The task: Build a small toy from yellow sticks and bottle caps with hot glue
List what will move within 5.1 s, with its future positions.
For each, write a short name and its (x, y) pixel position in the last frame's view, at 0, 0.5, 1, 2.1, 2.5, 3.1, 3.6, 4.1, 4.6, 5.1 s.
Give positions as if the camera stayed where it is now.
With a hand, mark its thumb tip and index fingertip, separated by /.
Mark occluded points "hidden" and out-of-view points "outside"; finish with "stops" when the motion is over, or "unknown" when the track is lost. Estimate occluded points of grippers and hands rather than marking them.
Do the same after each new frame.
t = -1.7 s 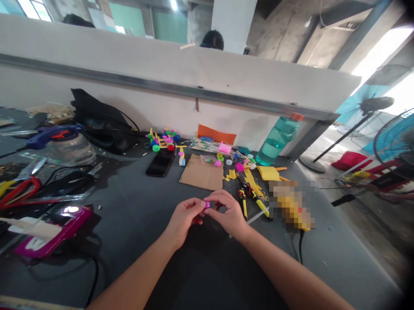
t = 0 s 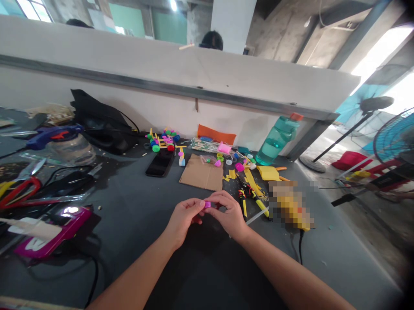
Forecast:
small flat pink piece: (208, 205) (207, 202) (207, 204) (208, 206) (207, 204) (207, 204) (207, 205) (207, 200) (205, 196) (208, 194)
left hand: (205, 203)/(206, 209) (203, 199)/(206, 207) (204, 200)/(206, 208) (206, 203)/(209, 210) (205, 202)/(207, 209) (208, 204)/(208, 210) (206, 203)/(207, 209) (196, 194)/(210, 201) (191, 192)/(207, 192) (197, 197)/(204, 195)
right hand: (206, 209)/(204, 202) (209, 204)/(208, 203) (208, 207)/(206, 201) (207, 209)/(204, 203) (207, 207)/(205, 201) (206, 209)/(203, 204) (208, 207)/(204, 201) (208, 204)/(207, 199) (206, 203)/(206, 194) (213, 196)/(209, 193)

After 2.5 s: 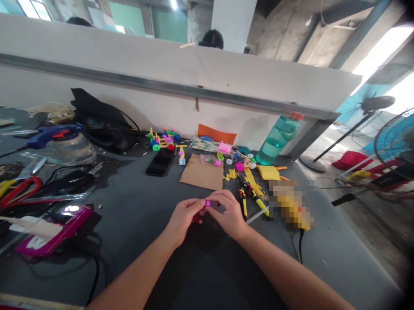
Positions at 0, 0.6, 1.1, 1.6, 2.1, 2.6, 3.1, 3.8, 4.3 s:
small flat pink piece: (208, 203) (207, 204) (207, 204) (207, 199) (205, 196) (208, 193) (191, 198) (195, 191) (192, 199)
left hand: (206, 202)/(207, 209) (208, 203)/(208, 210) (206, 202)/(207, 208) (196, 193)/(210, 200) (191, 191)/(208, 191) (197, 196)/(204, 194) (175, 204)/(180, 195) (181, 207)/(188, 192) (182, 206)/(187, 194)
right hand: (208, 206)/(205, 201) (206, 208)/(203, 203) (209, 206)/(205, 201) (208, 203)/(208, 198) (206, 202)/(207, 194) (213, 195)/(209, 193) (195, 200)/(190, 197) (202, 197)/(196, 188) (197, 199)/(190, 191)

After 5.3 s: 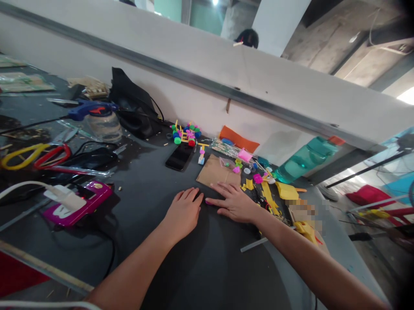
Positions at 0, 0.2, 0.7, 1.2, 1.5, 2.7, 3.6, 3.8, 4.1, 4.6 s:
right hand: (218, 212)/(208, 201) (218, 213)/(207, 201) (219, 220)/(207, 199) (218, 219)/(208, 197) (216, 216)/(212, 194) (220, 210)/(217, 200) (220, 212)/(213, 196) (218, 216)/(211, 198) stops

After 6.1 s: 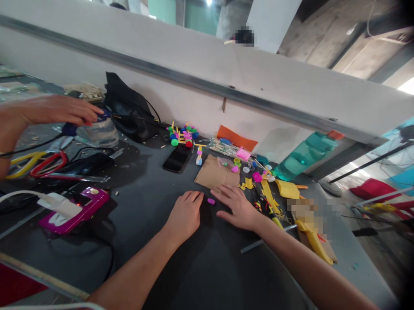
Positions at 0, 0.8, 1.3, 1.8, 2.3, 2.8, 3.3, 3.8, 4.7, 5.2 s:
small flat pink piece: (212, 201) (214, 198) (217, 210) (219, 208) (219, 207) (219, 208) (218, 206) (216, 206) (242, 187) (244, 187)
left hand: (197, 206)/(205, 195) (203, 201)/(207, 196) (216, 206)/(213, 212) (215, 202)/(216, 211) (215, 206)/(218, 212) (216, 207)/(218, 212) (214, 205)/(216, 210) (214, 204)/(215, 209) (205, 171)/(196, 162) (203, 161)/(196, 160)
right hand: (218, 211)/(213, 193) (217, 201)/(216, 200) (222, 212)/(216, 208) (221, 211)/(220, 207) (220, 211)/(219, 207) (218, 212)/(216, 204) (217, 211)/(217, 203) (219, 210)/(218, 204) (243, 191)/(241, 191) (244, 191)/(243, 191)

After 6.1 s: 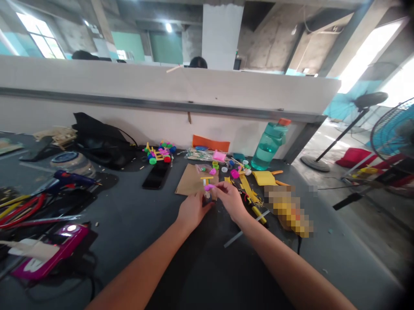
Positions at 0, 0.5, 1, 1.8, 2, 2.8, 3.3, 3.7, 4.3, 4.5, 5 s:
small flat pink piece: (211, 186) (215, 184) (216, 182) (217, 182) (216, 183) (217, 185) (212, 190) (207, 201) stops
yellow stick toy scooter with bottle cap wheels: (207, 189) (193, 179) (198, 183) (205, 189) (207, 191) (208, 204) (195, 205) stops
left hand: (211, 203)/(206, 200) (190, 186)/(186, 184) (195, 190)/(191, 186) (199, 189)/(200, 173) (202, 189)/(206, 176) (200, 202)/(209, 192) (187, 211)/(190, 203) stops
right hand: (213, 188)/(213, 188) (214, 185)/(216, 188) (217, 183)/(218, 185) (218, 183)/(219, 185) (218, 183)/(218, 186) (220, 185)/(220, 188) (213, 192)/(215, 192) (210, 202)/(210, 201) stops

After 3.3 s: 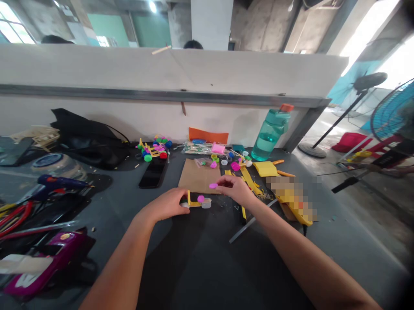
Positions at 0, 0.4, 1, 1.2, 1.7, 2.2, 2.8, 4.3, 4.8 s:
small flat pink piece: (213, 186) (208, 197) (207, 198) (206, 198) (207, 198) (210, 191) (207, 193) (204, 204) (203, 205)
yellow stick toy scooter with bottle cap wheels: (196, 202) (196, 201) (196, 201) (196, 201) (196, 201) (183, 189) (178, 170) stops
left hand: (188, 210)/(190, 200) (189, 208)/(189, 201) (189, 209)/(189, 201) (189, 208)/(189, 201) (189, 208)/(191, 199) (176, 196)/(176, 190) (175, 180)/(170, 173) (204, 201)/(198, 204) (205, 203)/(198, 205)
right hand: (215, 188)/(216, 188) (212, 199)/(211, 197) (209, 200)/(208, 198) (208, 200)/(208, 198) (209, 200)/(208, 197) (212, 192)/(214, 192) (210, 195)/(211, 193) (210, 208)/(205, 203) (210, 208)/(205, 203)

